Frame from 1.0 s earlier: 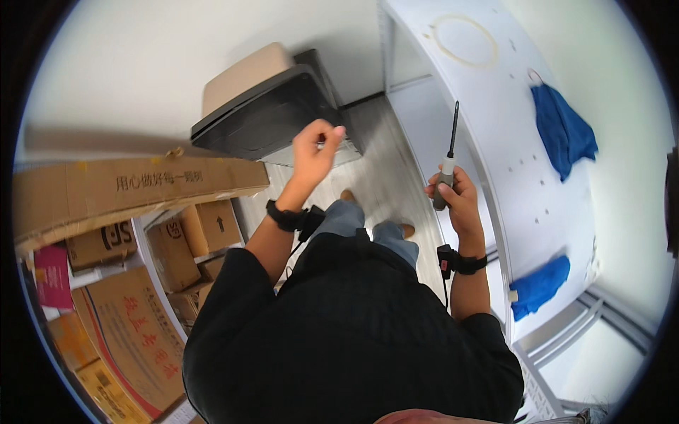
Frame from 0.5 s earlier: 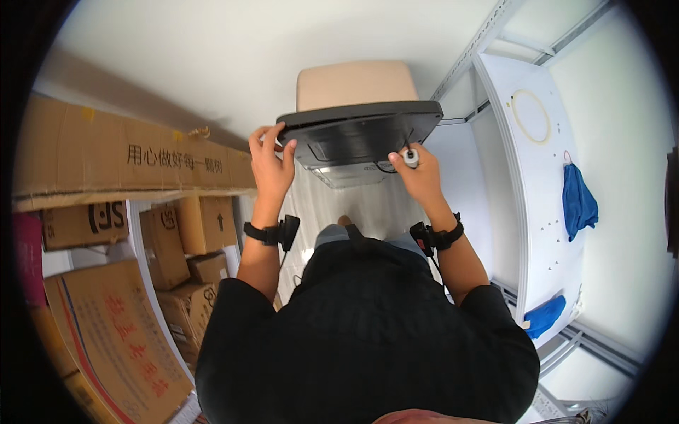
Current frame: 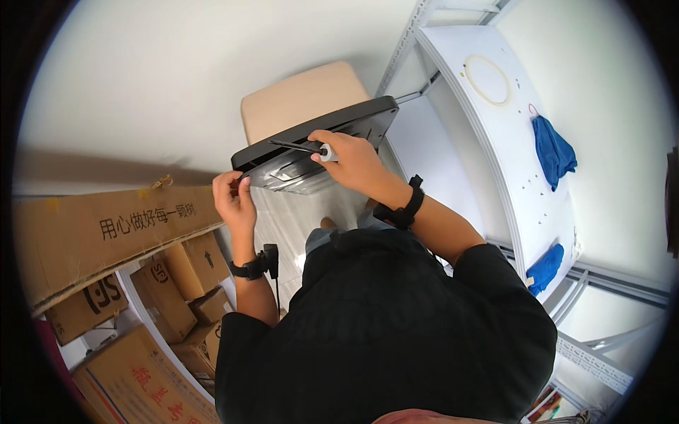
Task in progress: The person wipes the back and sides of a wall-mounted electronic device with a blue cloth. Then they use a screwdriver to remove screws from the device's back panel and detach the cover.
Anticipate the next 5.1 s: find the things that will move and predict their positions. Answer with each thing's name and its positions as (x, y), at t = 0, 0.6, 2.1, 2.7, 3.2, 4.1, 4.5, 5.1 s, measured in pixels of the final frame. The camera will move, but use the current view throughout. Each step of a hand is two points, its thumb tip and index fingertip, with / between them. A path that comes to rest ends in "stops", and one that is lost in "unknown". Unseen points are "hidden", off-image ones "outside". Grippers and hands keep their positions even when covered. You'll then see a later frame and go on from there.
gray-handled screwdriver: (318, 151) (397, 117) (559, 146) (546, 128) (531, 126) (528, 138) (417, 182) (377, 184)
black plastic cover panel: (310, 152) (319, 155) (485, 115) (511, 74) (499, 78) (498, 82) hidden hidden
left hand: (245, 177)/(240, 175) (247, 185)/(242, 183) (388, 144)/(388, 140) (454, 73)/(458, 78) (448, 77)/(447, 79) (428, 125)/(425, 125) (379, 184)/(379, 190) (366, 167)/(373, 167)
right hand: (316, 157)/(316, 138) (392, 123)/(400, 112) (554, 129)/(554, 128) (539, 120)/(542, 113) (524, 125)/(528, 123) (522, 151)/(527, 132) (418, 191)/(418, 181) (382, 201)/(383, 187)

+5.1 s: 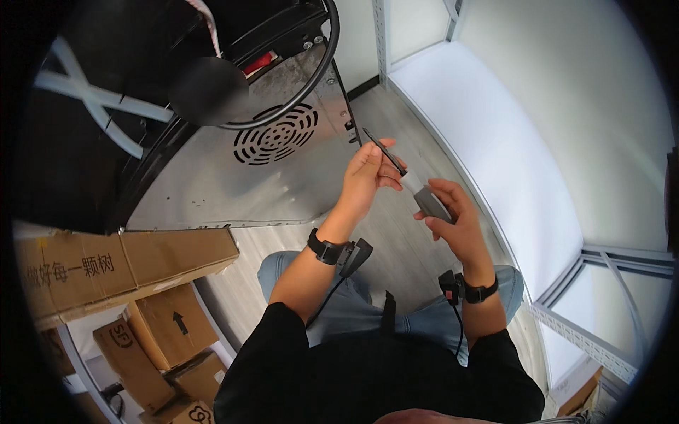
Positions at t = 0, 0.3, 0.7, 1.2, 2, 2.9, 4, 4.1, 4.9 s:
gray-handled screwdriver: (411, 180) (428, 178) (408, 171) (407, 165) (395, 164) (384, 171) (379, 172) stops
left hand: (376, 144)/(394, 142) (373, 114)/(394, 108) (347, 104)/(363, 79) (350, 97)/(362, 77) (358, 111)/(372, 115) (371, 117)/(378, 113) (367, 117)/(350, 93) stops
right hand: (429, 219)/(426, 184) (447, 230)/(452, 192) (432, 233)/(442, 194) (430, 228)/(440, 191) (428, 236)/(407, 216) (405, 221)/(404, 183) (391, 205)/(377, 187) (394, 205)/(376, 188) (380, 209)/(384, 175)

